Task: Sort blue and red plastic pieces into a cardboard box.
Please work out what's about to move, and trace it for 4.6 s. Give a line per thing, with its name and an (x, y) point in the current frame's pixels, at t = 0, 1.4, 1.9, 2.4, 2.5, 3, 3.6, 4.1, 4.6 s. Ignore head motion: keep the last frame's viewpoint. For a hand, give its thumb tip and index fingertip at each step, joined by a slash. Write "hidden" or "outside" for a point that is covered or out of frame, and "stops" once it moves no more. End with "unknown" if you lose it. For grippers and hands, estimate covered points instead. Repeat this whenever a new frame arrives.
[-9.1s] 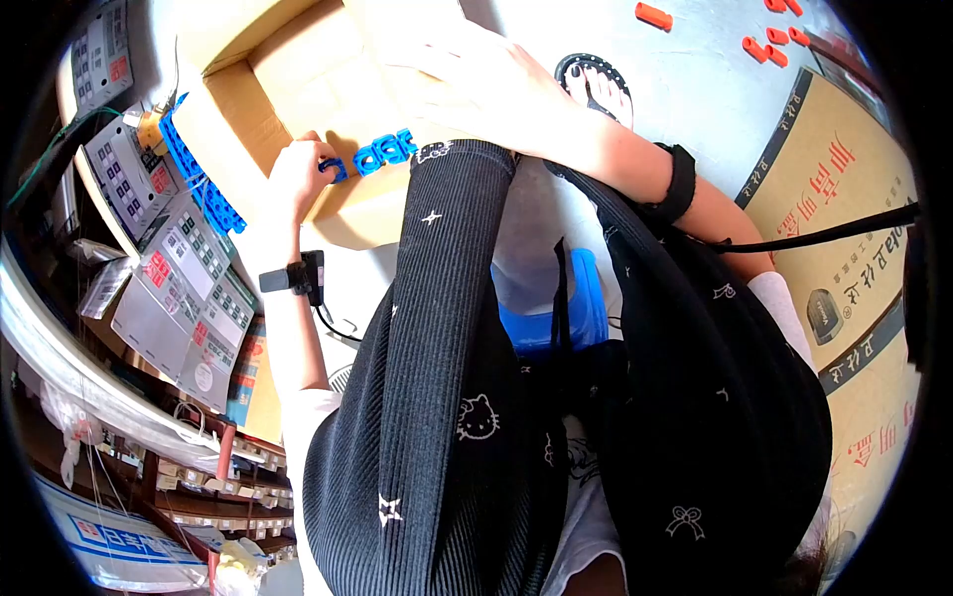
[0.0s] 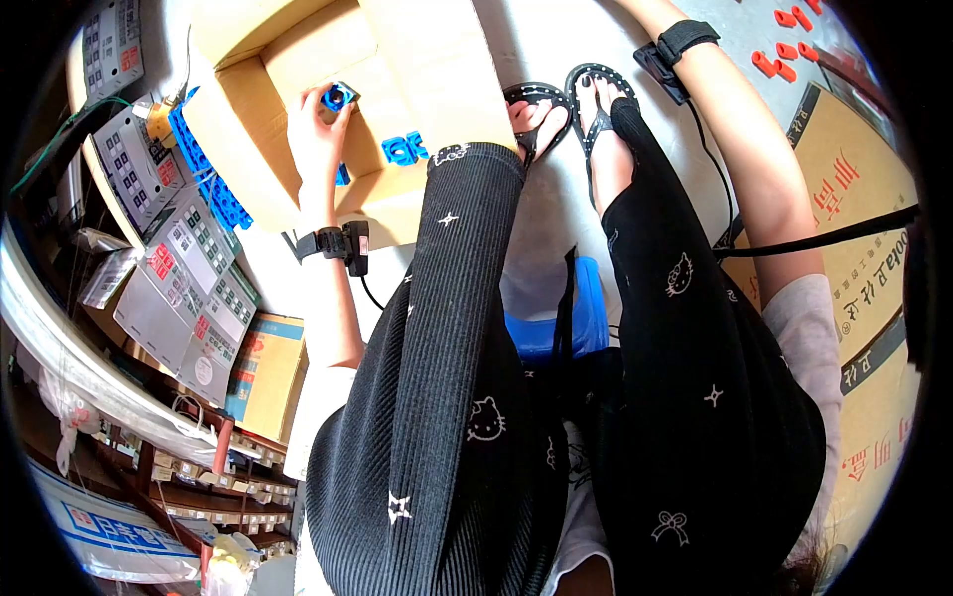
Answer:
blue plastic clip: hidden hidden hidden hidden hidden (436, 23) (445, 60) (403, 21) (277, 55)
blue plastic clip: hidden hidden hidden hidden hidden (488, 46) outside (427, 49) (322, 88)

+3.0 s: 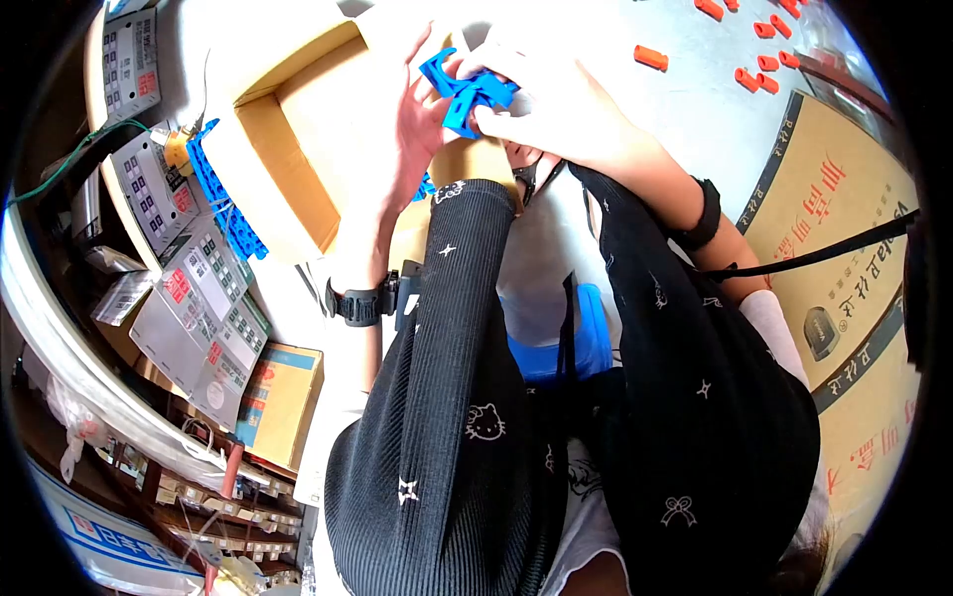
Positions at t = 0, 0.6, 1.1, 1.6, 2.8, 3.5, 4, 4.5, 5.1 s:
blue plastic clip: (442, 72) (452, 102) (409, 67) (261, 134) (349, 215) (341, 212) (362, 216) (334, 193) (335, 216)
blue plastic clip: (488, 92) (560, 19) (435, 95) (346, 130) (367, 191) (375, 199) (392, 210) (351, 188) hidden
left hand: (397, 57)/(424, 29) (456, 84)/(458, 57) (417, 63)/(424, 46) (293, 100)/(309, 60) (347, 194)/(370, 178) (351, 191)/(361, 176) (368, 195)/(372, 174) (344, 186)/(342, 173) (332, 204)/(332, 193)
right hand: (476, 112)/(466, 66) (554, 28)/(554, 1) (457, 100)/(459, 53) (372, 135)/(311, 98) (358, 175)/(364, 176) (384, 210)/(364, 172) (396, 215)/(365, 188) (391, 211)/(360, 182) (401, 214)/(390, 194)

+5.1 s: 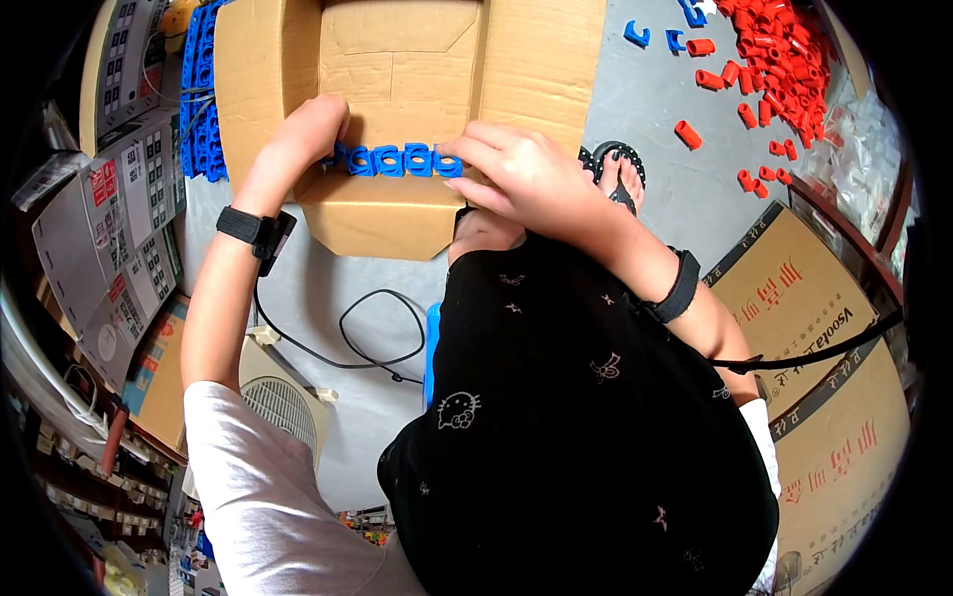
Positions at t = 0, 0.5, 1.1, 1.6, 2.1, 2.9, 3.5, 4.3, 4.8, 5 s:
blue plastic clip: (636, 33) (636, 33) (636, 33) (636, 33) (636, 33) (636, 33) (636, 33) (625, 51) (554, 41) (457, 86)
blue plastic clip: (676, 42) (676, 42) (676, 42) (676, 42) (676, 42) (676, 42) (669, 40) (648, 59) (612, 54) (550, 94)
left hand: (326, 144)/(333, 132) (331, 133)/(334, 133) (323, 133)/(331, 132) (326, 154)/(338, 136) (325, 136)/(328, 138) (378, 92)/(382, 90) (374, 168)/(378, 162) (591, 55)/(587, 62) (551, 62)/(567, 54) (417, 73)/(457, 66)
right hand: (457, 180)/(453, 152) (454, 183)/(450, 155) (452, 181)/(449, 156) (453, 179)/(453, 156) (456, 176)/(457, 155) (679, 20)/(688, 11) (646, 43)/(668, 20) (628, 58)/(633, 46) (598, 72)/(598, 30) (523, 114)/(539, 17)

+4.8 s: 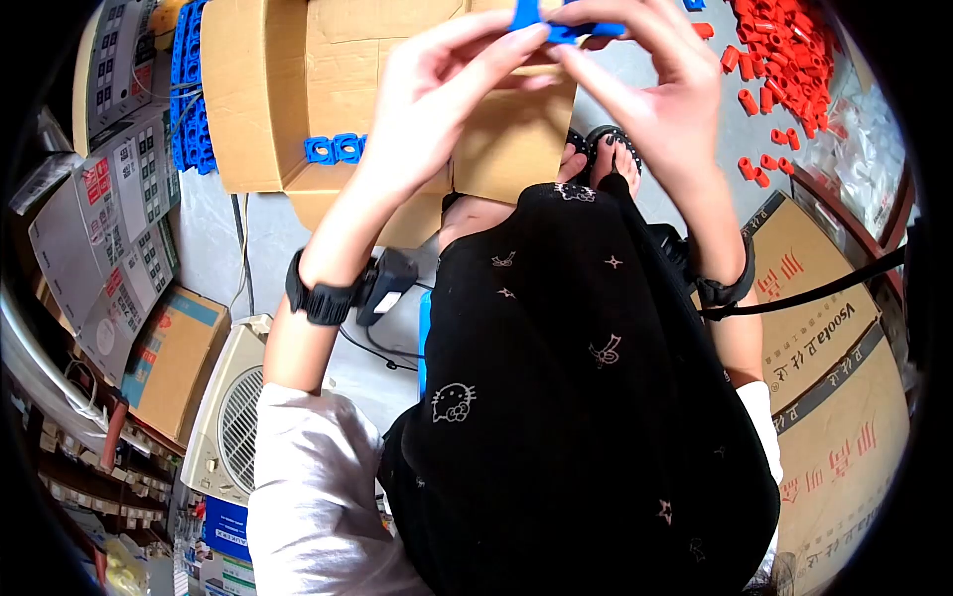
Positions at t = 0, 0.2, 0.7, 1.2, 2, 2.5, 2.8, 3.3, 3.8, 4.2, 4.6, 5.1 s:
blue plastic clip: (529, 18) (427, 69) (411, 120) (435, 114) (411, 99) (402, 123) (408, 120) (416, 100) (426, 97) (428, 105) (425, 106) (436, 118)
blue plastic clip: (593, 30) (521, 73) (431, 127) (473, 127) (459, 107) (438, 135) (437, 138) (433, 134) (434, 123) (438, 113) (430, 110) (440, 122)
left hand: (524, 39)/(545, 31) (386, 58)/(431, 49) (404, 82)/(454, 88) (449, 99)/(467, 81) (424, 89)/(441, 71) (413, 113)/(431, 91) (415, 116)/(437, 81) (419, 104)/(423, 74) (430, 90)/(445, 67) (419, 94)/(433, 72) (417, 94)/(421, 75) (432, 110)/(433, 89)
right hand: (576, 48)/(572, 3) (497, 94)/outside (446, 151)/(414, 47) (454, 139)/(438, 82) (462, 111)/(464, 60) (453, 135)/(454, 81) (455, 134)/(460, 81) (457, 115)/(468, 85) (462, 106)/(465, 72) (471, 98)/(466, 74) (486, 83)/(486, 55) (479, 92)/(477, 67)

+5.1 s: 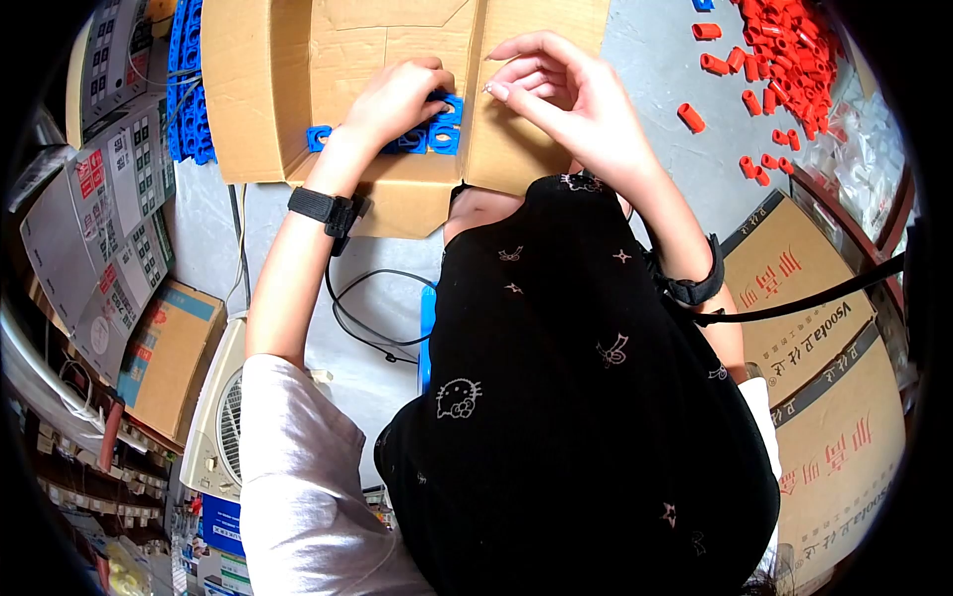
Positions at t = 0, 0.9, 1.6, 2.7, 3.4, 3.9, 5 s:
blue plastic clip pair: hidden hidden hidden (644, 42) (562, 30) (430, 63) (412, 99)
left hand: (441, 100)/(443, 79) (433, 105)/(436, 89) outside (634, 40)/(628, 32) (559, 14)/outside (409, 53)/(417, 28) (419, 94)/(417, 77)
right hand: (500, 84)/(498, 58) (492, 90)/(488, 68) outside (634, 40)/(643, 32) (560, 53)/outside (456, 89)/(455, 25) (479, 80)/(473, 35)

